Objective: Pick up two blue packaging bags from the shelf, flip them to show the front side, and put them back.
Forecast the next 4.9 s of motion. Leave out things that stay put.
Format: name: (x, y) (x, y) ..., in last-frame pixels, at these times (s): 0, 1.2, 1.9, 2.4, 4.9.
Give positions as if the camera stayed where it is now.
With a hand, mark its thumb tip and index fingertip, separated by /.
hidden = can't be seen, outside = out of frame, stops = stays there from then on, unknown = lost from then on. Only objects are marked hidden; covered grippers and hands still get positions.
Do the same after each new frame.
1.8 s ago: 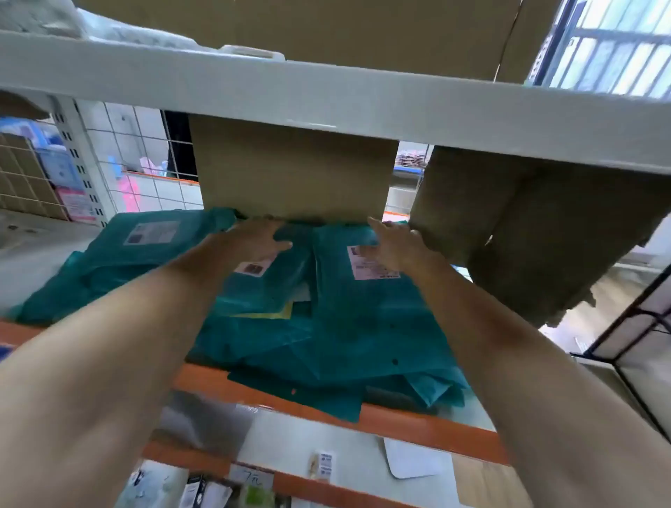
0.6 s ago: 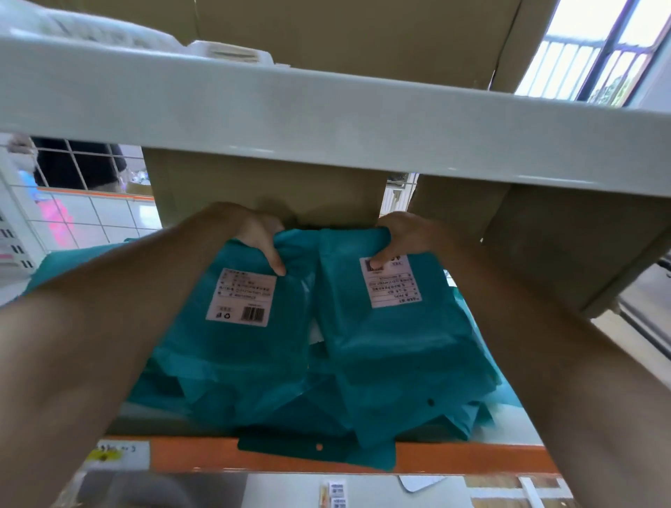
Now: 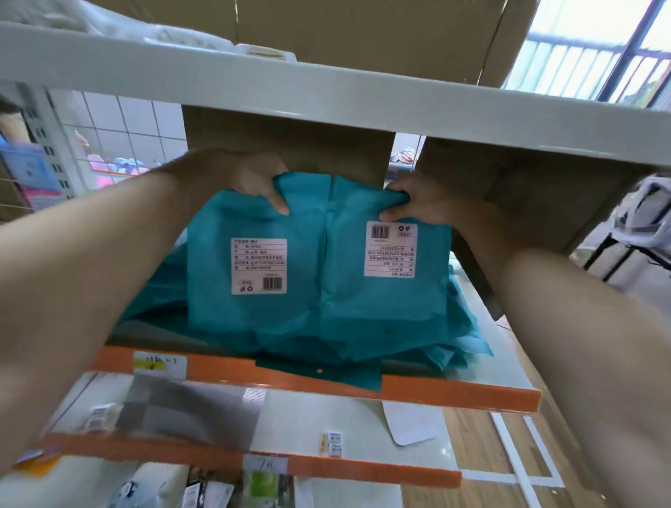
teal packaging bag with cartoon print: (258, 257) outside outside outside hidden
teal packaging bag with cartoon print: (386, 267) (98, 338) outside outside outside
left hand: (288, 219)/(293, 209) outside outside outside unknown
right hand: (378, 218)/(386, 213) (99, 279)/(99, 276) outside outside outside

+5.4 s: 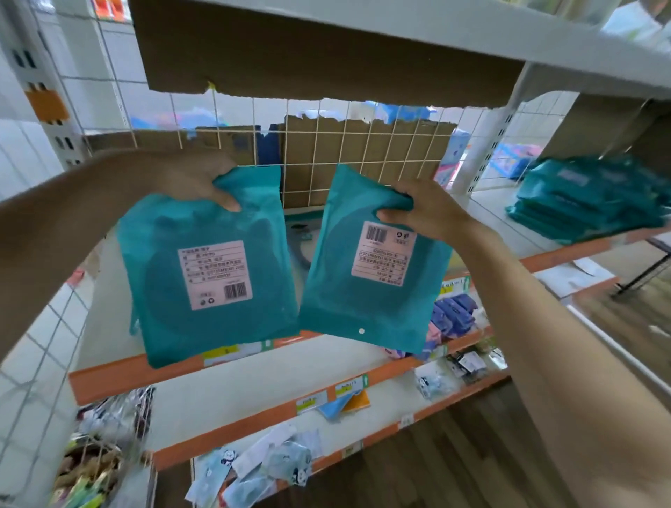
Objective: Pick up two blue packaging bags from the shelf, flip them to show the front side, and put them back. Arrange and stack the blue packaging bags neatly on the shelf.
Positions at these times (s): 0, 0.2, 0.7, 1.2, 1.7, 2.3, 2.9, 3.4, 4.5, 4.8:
teal packaging bag with cartoon print: (375, 262) (372, 252) (349, 244) (330, 233) (326, 225) (292, 178) (297, 175) (322, 209) (335, 240) (337, 240)
right hand: (376, 213)/(385, 211) (376, 210)/(371, 201) (358, 201)/(365, 209) (362, 189)/(359, 202) (355, 205)/(356, 218) (358, 193)/(336, 194) (343, 230)/(343, 214) (363, 224)/(365, 217) (368, 248)/(375, 246) (368, 247)/(375, 242)

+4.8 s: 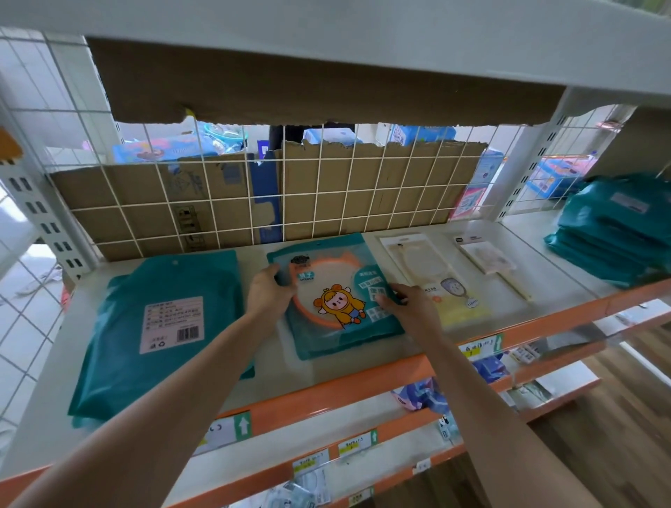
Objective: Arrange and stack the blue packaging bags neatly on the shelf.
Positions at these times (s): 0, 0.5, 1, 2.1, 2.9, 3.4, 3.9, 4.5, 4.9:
teal packaging bag with cartoon print: (168, 330) (168, 330) (168, 330) (145, 329) (153, 273) (141, 258) (219, 354) (147, 319) (166, 326)
left hand: (295, 283)/(289, 268) (284, 265)/(273, 234) (238, 290)/(234, 249) (80, 315)/(111, 281) (113, 274)/(102, 258) (89, 289)/(97, 263) (133, 260)/(140, 234) (82, 316)/(86, 299) (110, 323)/(96, 305)
right hand: (376, 294)/(385, 284) (382, 278)/(396, 256) (322, 300)/(326, 257) (209, 322)/(221, 320) (222, 180)/(229, 162) (254, 263)/(249, 255) (256, 260)/(256, 265) (257, 278)/(263, 260) (235, 321)/(239, 288)

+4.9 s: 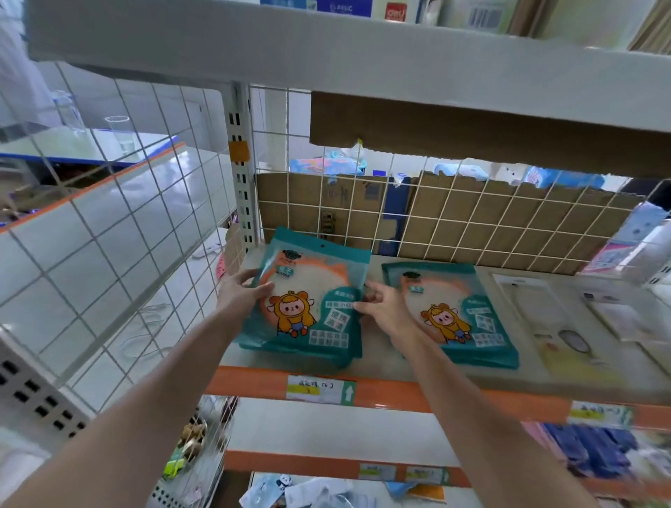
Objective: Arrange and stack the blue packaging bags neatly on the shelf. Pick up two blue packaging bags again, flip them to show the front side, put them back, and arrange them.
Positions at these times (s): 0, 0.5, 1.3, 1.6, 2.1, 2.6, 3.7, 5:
left hand: (273, 283)/(264, 269) (278, 294)/(262, 276) (278, 288)/(262, 268) (283, 290)/(265, 267) (274, 298)/(262, 277) (350, 294)/(351, 252) outside outside
right hand: (355, 308)/(360, 284) (358, 301)/(360, 285) (359, 296)/(361, 279) (360, 288)/(369, 276) (349, 301)/(352, 287) (394, 298)/(407, 260) outside outside

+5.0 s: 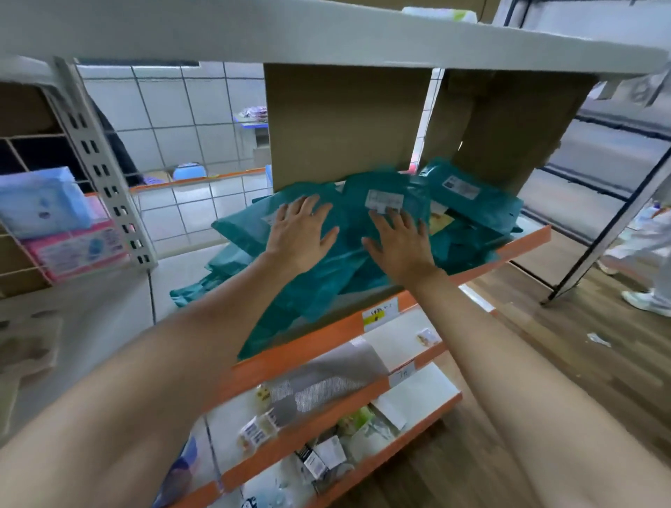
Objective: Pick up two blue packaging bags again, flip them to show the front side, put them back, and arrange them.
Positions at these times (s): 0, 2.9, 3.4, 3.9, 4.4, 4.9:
teal packaging bag with cartoon print: (283, 225) hidden hidden (229, 264) (105, 330) outside
teal packaging bag with cartoon print: (385, 207) (399, 195) (423, 184) (423, 183) (329, 226) (146, 269)
right hand: (364, 234)/(373, 205) (398, 172)/(387, 163) (434, 160)/(417, 154) (434, 173)/(434, 163) (357, 204)/(348, 194) (202, 235)/(201, 221)

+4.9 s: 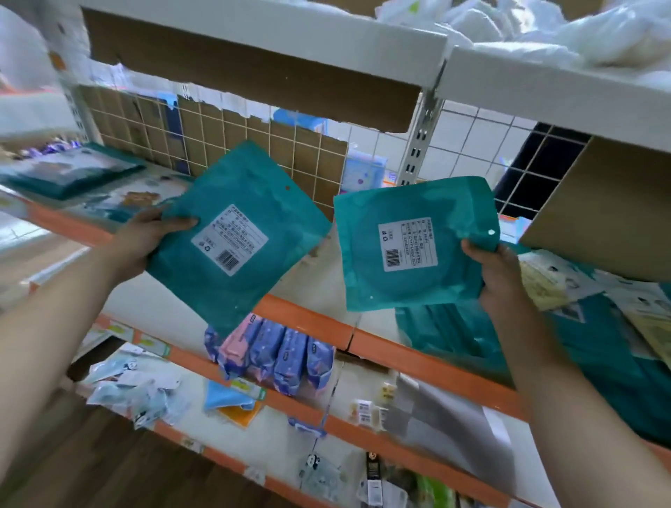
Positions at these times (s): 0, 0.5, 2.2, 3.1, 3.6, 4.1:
teal packaging bag with cartoon print: (237, 236) (202, 213) (18, 126) (69, 171) outside outside
teal packaging bag with cartoon print: (415, 244) (367, 230) (152, 163) (146, 164) (148, 158) (131, 129)
left hand: (200, 222)/(206, 216) (190, 178)/(195, 169) (48, 110)/(60, 112) (76, 152)/(81, 148) (91, 165)/(111, 141) (87, 111)/(94, 109)
right hand: (456, 243)/(463, 233) (389, 194)/(390, 181) (170, 130)/(163, 120) (166, 132)/(169, 124) (195, 155)/(206, 157) (179, 123)/(189, 137)

